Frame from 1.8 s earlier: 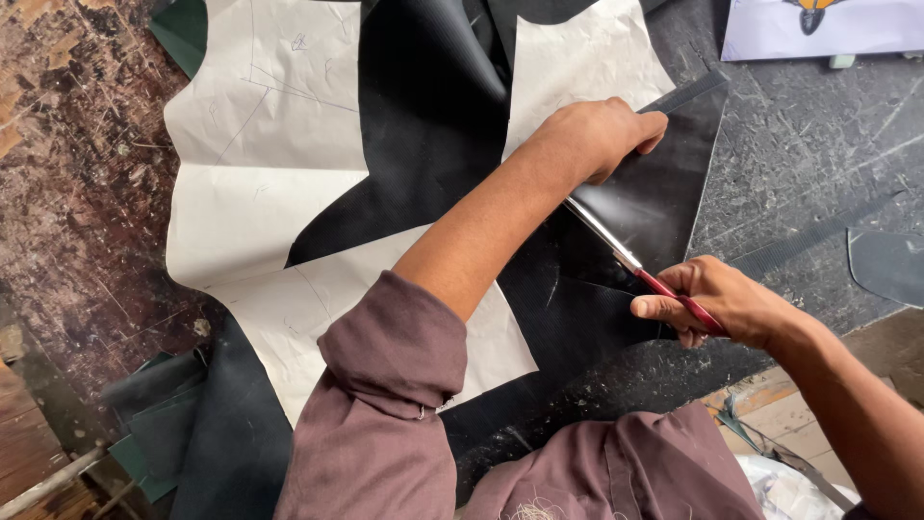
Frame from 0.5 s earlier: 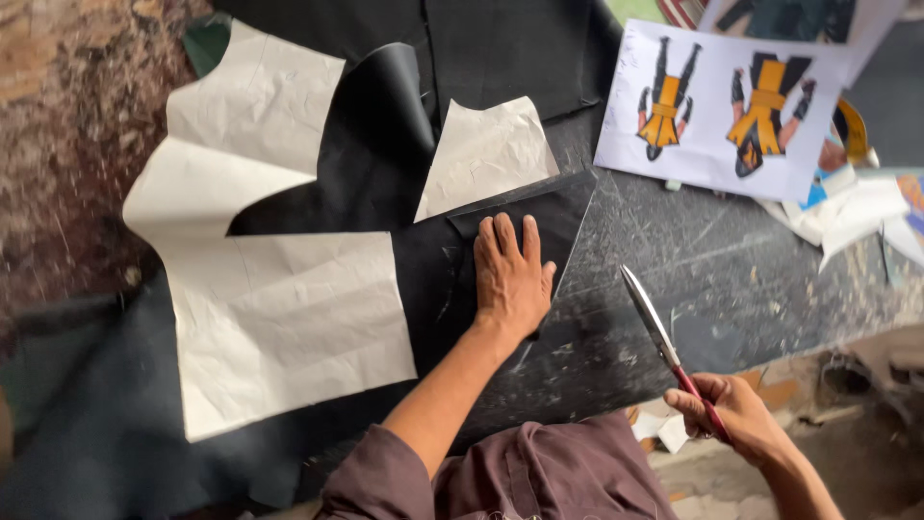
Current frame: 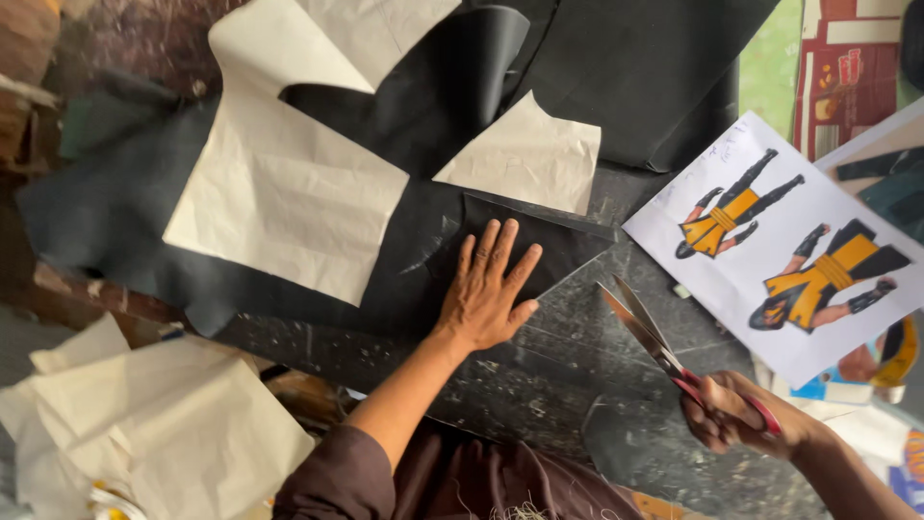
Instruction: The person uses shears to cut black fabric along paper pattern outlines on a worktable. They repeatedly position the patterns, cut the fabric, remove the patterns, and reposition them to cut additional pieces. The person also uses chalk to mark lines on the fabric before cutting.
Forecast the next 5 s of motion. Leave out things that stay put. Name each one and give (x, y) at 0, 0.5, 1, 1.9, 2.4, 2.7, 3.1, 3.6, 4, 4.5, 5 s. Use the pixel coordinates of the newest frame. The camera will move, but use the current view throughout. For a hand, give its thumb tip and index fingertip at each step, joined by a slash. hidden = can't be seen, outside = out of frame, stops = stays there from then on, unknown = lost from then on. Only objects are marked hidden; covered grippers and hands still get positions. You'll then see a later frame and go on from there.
red-handled shears: (670, 364) (672, 289) (693, 257) (683, 256) (658, 253) (638, 248) (618, 245) (593, 234) (583, 234) (570, 231) (554, 227)
left hand: (535, 304)/(536, 243) (539, 305)/(540, 246) (545, 300)/(557, 260) (544, 299)/(559, 261) (545, 300)/(559, 260) (544, 300)/(559, 259) (545, 302)/(558, 256) (543, 304)/(555, 252) (547, 307)/(557, 256) stops
right hand: (717, 382)/(712, 425) (706, 301)/(718, 340) (714, 291)/(748, 293) (698, 294)/(738, 291) (676, 297)/(714, 290) (652, 290)/(692, 283) (627, 286)/(668, 282) (609, 278)/(645, 269) (604, 275)/(640, 271) (583, 269)/(618, 262) (570, 265)/(603, 263)

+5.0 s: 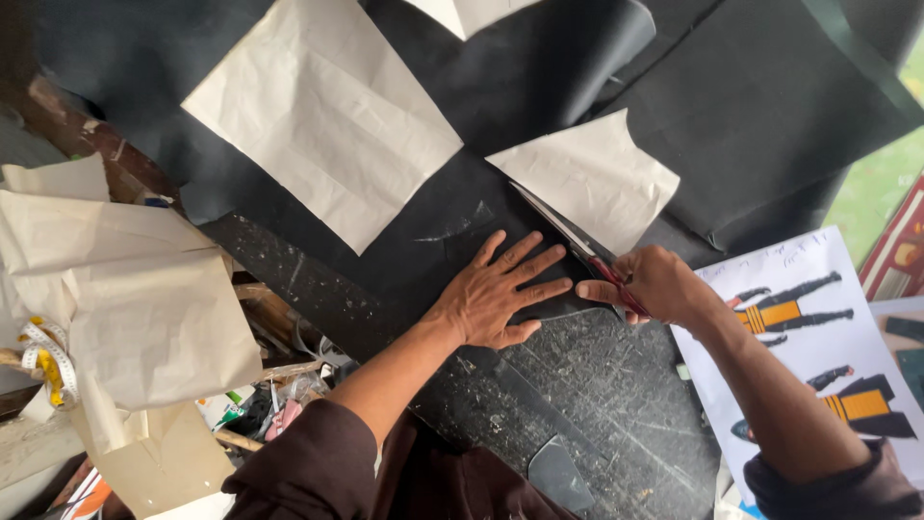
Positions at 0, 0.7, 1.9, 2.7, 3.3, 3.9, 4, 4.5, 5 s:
red-handled shears: (586, 253) (617, 385) (545, 474) stops
black fabric panel with curved notch: (549, 269) (549, 269) (549, 269) (549, 269) (549, 269) (549, 269) (549, 269) (549, 269) (519, 298)
narrow black fabric trimming: (566, 226) (566, 226) (603, 275) (581, 278) (611, 290) (682, 88) (699, 38) stops
left hand: (534, 327)/(567, 282) (529, 323)/(563, 283) (564, 253)/(560, 250) (530, 267)/(541, 269) (617, 271)/(609, 275) (680, 172)/(700, 167) (651, 204)/(664, 204) (577, 256)/(581, 245) (572, 256)/(567, 246)
right hand: (584, 294)/(617, 305) (595, 420)/(610, 441) (472, 394)/(492, 379) (452, 343)/(472, 332) (449, 345)/(468, 334) (448, 348)/(469, 337) (448, 347)/(470, 337) (445, 335)/(463, 325) (448, 343)/(468, 329)

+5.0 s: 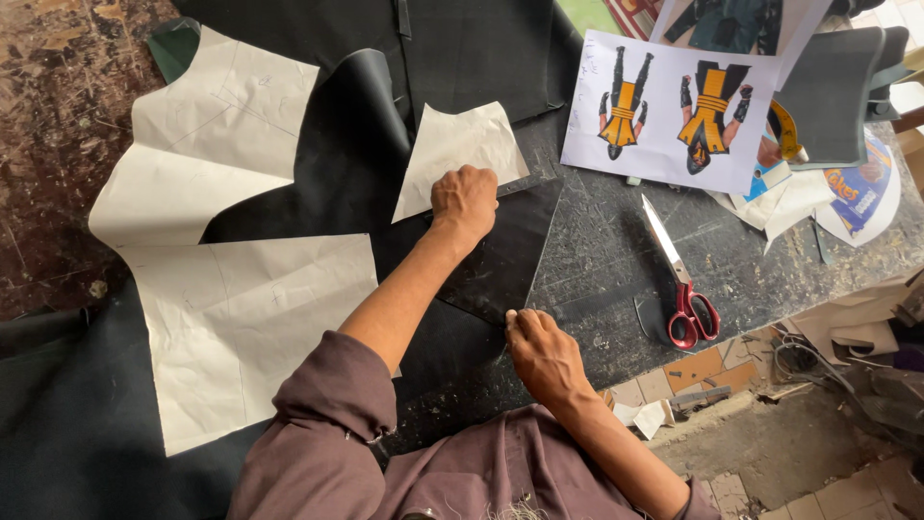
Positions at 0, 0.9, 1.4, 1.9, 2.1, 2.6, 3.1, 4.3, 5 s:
red-handled shears: (680, 273) (680, 273) (680, 273) (680, 273) (680, 273) (679, 307) (611, 393) (594, 372) (773, 401)
black fabric panel with curved notch: (505, 257) (520, 253) (521, 246) (512, 224) (524, 240) stops
long black fabric strip: (603, 302) (637, 302) (631, 294) (626, 265) stops
left hand: (492, 200)/(481, 199) (501, 200)/(498, 194) (461, 244)/(461, 225) (540, 282)/(543, 232) (553, 287)/(552, 232) (557, 286)/(554, 233) (562, 287)/(558, 233) (562, 285)/(557, 233) (563, 295)/(558, 246)
right hand: (516, 333)/(512, 310) (563, 313)/(559, 296) (572, 321)/(561, 299) (556, 336)/(548, 302) (614, 324)/(605, 309) (658, 336)/(660, 353) (645, 432)/(607, 446) (571, 412)/(581, 434) (697, 408)/(680, 423)

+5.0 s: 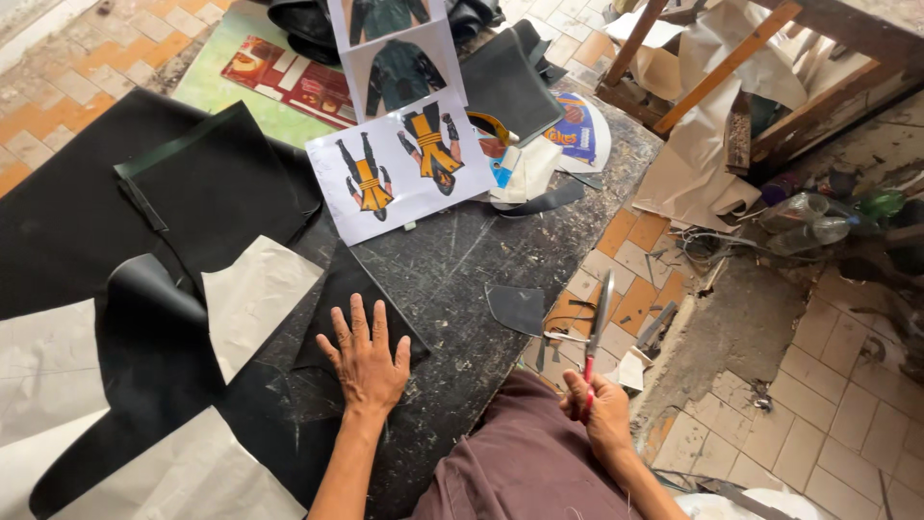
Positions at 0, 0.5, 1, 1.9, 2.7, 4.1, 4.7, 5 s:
red-handled shears: (592, 347) (654, 175) (622, 130) (622, 130) (622, 130) hidden hidden hidden
black fabric panel with curved notch: (358, 311) (358, 311) (358, 311) (346, 326) (512, 276) hidden hidden hidden
small paper pattern: (254, 296) (254, 296) (254, 296) (254, 296) (254, 296) (254, 296) (254, 296) (225, 301)
long black fabric strip: (546, 202) (546, 202) (514, 215) hidden hidden hidden hidden hidden
small rounded black fabric scrap: (517, 308) (545, 307) (523, 334) hidden hidden hidden hidden hidden
left hand: (407, 341)/(378, 302) (553, 318)/(543, 276) (529, 337)/(524, 329) (335, 338)/(265, 343) (516, 301)/(507, 292) (388, 508)/(378, 498) outside outside/(282, 510)
right hand: (572, 374)/(571, 393) (637, 220)/(638, 224) (566, 198)/(548, 191) (603, 296)/(582, 277) (526, 277)/(517, 272) (286, 289)/(282, 215) (281, 301)/(290, 236) (257, 288)/(267, 228)

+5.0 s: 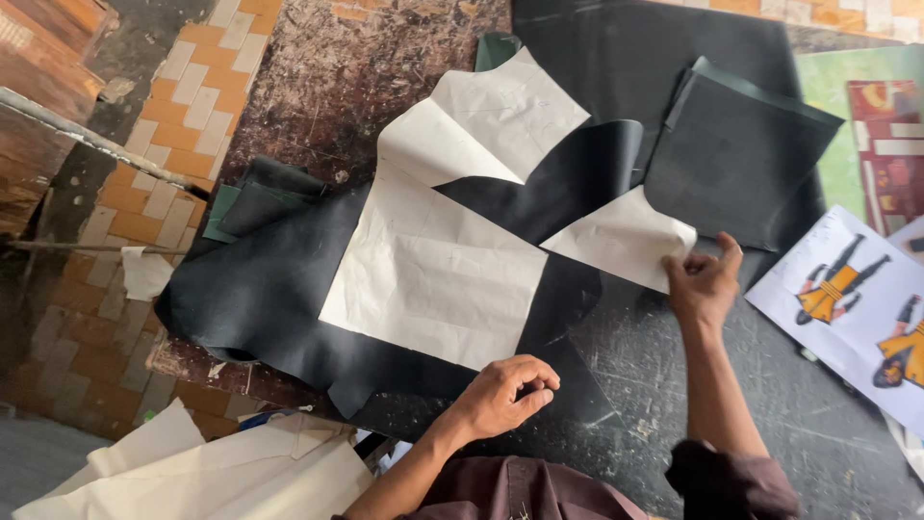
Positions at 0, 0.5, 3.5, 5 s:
large paper pattern: (419, 199) (419, 199) (451, 255) (650, 327)
left hand: (547, 395)/(548, 385) (492, 307)/(498, 301) (444, 236)/(436, 228) (566, 265)/(557, 207)
right hand: (668, 261)/(721, 240) outside/(787, 511) unknown

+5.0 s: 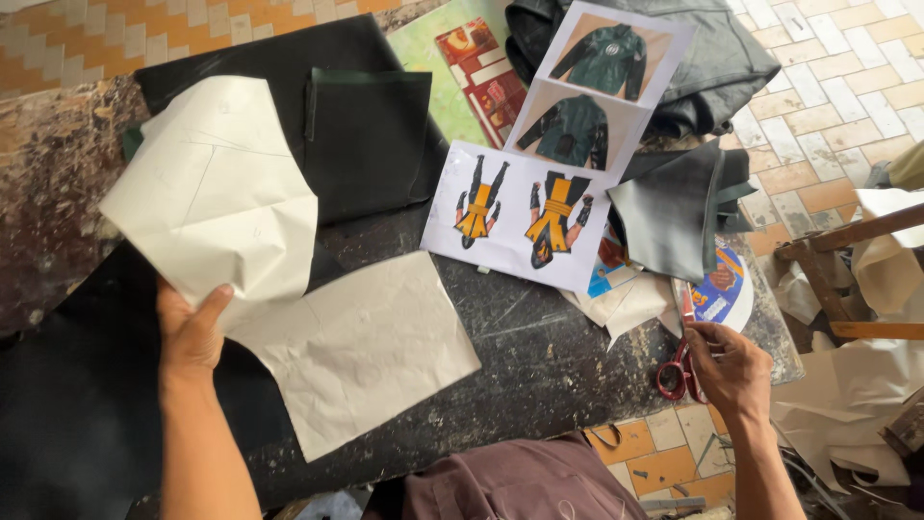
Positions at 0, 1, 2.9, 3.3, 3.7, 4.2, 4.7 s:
red-handled shears: (686, 335) (692, 307) (581, 381) (533, 371) (570, 386) (547, 406) (536, 400)
large paper pattern: (274, 318) (327, 217) (384, 213) (384, 213) (376, 228) (354, 242) (354, 242)
left hand: (233, 290)/(195, 242) (309, 283)/(277, 278) unknown
right hand: (689, 335)/(691, 324) (679, 297)/(689, 292) (572, 394)/(569, 404) (536, 394)/(536, 410) (572, 418)/(575, 432) (569, 431)/(585, 454) (570, 406)/(556, 428)

